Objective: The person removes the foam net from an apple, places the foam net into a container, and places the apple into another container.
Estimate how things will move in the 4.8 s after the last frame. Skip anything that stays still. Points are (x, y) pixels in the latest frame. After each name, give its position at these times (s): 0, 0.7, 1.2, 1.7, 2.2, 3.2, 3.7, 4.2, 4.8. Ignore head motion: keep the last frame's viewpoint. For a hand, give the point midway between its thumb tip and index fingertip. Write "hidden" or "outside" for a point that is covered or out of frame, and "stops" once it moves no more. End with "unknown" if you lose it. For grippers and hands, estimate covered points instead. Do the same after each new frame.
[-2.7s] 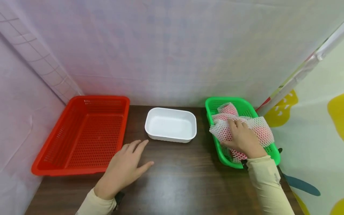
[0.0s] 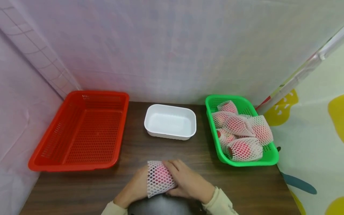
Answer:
red apple: (163, 176) (147, 171) (148, 177) (147, 177) (139, 160) (118, 113) stops
white foam net: (159, 178) (177, 158) (174, 122) stops
left hand: (161, 173) (149, 169) (150, 174) (148, 174) (139, 156) (116, 114) (123, 132) (149, 170) (150, 171)
right hand: (164, 176) (188, 151) (183, 121) (187, 122) (193, 151) (196, 161) (192, 161) (195, 161) (261, 126)

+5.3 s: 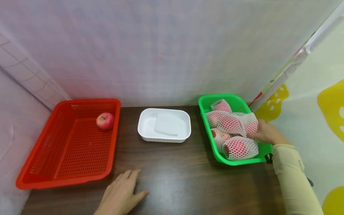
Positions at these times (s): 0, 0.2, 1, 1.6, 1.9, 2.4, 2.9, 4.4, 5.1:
red apple: (251, 126) (254, 124) (190, 165) (175, 179) (169, 181) (159, 179) (140, 175) (113, 143) (83, 122)
white foam net: (249, 124) (252, 122) (185, 165) (171, 179) (168, 184) (161, 181) (169, 158) (166, 126) (166, 126)
left hand: (143, 181) (143, 180) (146, 181) (160, 179) (163, 181) (152, 182) (142, 174) (114, 143) (81, 118)
right hand: (247, 129) (251, 126) (190, 163) (173, 176) (167, 178) (171, 177) (181, 149) (193, 152) (197, 156)

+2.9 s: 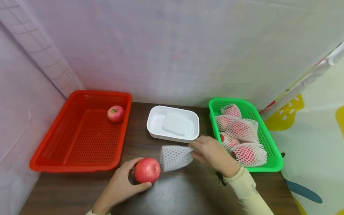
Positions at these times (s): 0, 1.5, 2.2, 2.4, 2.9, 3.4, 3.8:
red apple: (147, 171) (124, 137) (94, 114) stops
white foam net: (176, 158) (174, 125) stops
left hand: (148, 170) (125, 137) (93, 109) (93, 109) (110, 131) (130, 154) (132, 157)
right hand: (188, 150) (200, 154) (203, 158) (203, 159) (202, 159) (209, 154) (238, 111)

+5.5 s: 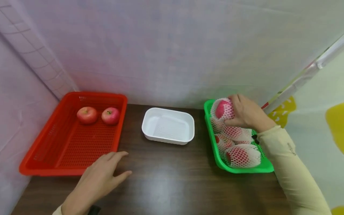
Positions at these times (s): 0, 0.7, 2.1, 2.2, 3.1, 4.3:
red apple: (224, 110) (184, 174) (161, 173) (158, 172) (147, 175) (103, 126)
white foam net: (222, 110) (182, 174) (170, 173) (175, 171) (171, 122) (180, 118)
left hand: (129, 162) (142, 166) (160, 171) (157, 170) (144, 175) (102, 128)
right hand: (225, 111) (186, 172) (172, 173) (177, 170) (175, 124) (193, 157)

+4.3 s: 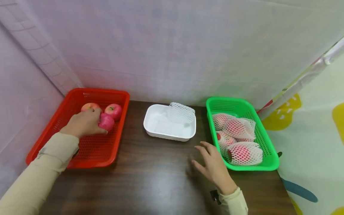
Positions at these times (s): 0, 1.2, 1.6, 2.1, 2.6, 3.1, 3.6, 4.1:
red apple: (235, 127) (235, 127) (235, 127) (234, 127) (230, 125) (179, 175) (175, 176) (166, 178)
white foam net: (237, 128) (237, 128) (237, 128) (234, 129) (229, 125) (179, 175) (175, 176) (171, 178)
left hand: (104, 124) (136, 164) (139, 166) (140, 169) (143, 168) (149, 174) (163, 174) (163, 174)
right hand: (193, 153) (195, 154) (226, 118) (228, 125) (224, 125) (176, 173) (171, 174) (166, 176)

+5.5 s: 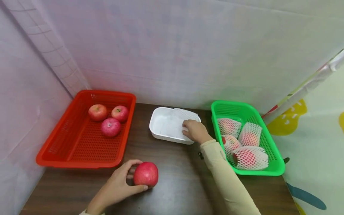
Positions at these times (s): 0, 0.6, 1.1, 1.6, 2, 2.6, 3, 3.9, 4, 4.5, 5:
red apple: (146, 175) (123, 152) (88, 127) (92, 131) stops
white foam net: (175, 126) (182, 126) stops
red apple: (228, 127) (228, 127) (228, 127) (228, 127) (228, 127) (228, 127) (228, 126) (220, 132) (212, 144) (186, 176) (177, 178)
white foam net: (228, 127) (228, 127) (228, 127) (228, 127) (228, 127) (228, 127) (225, 126) (218, 132) (211, 145) (185, 176) (176, 180)
left hand: (144, 174) (121, 151) (85, 126) (92, 128) (128, 156) (142, 171) (141, 175) (145, 174) (146, 174) (155, 179) (168, 179)
right hand: (183, 128) (202, 149) (200, 158) (198, 161) (194, 163) (225, 121) (222, 120) (217, 132) (209, 143) (184, 174) (174, 176)

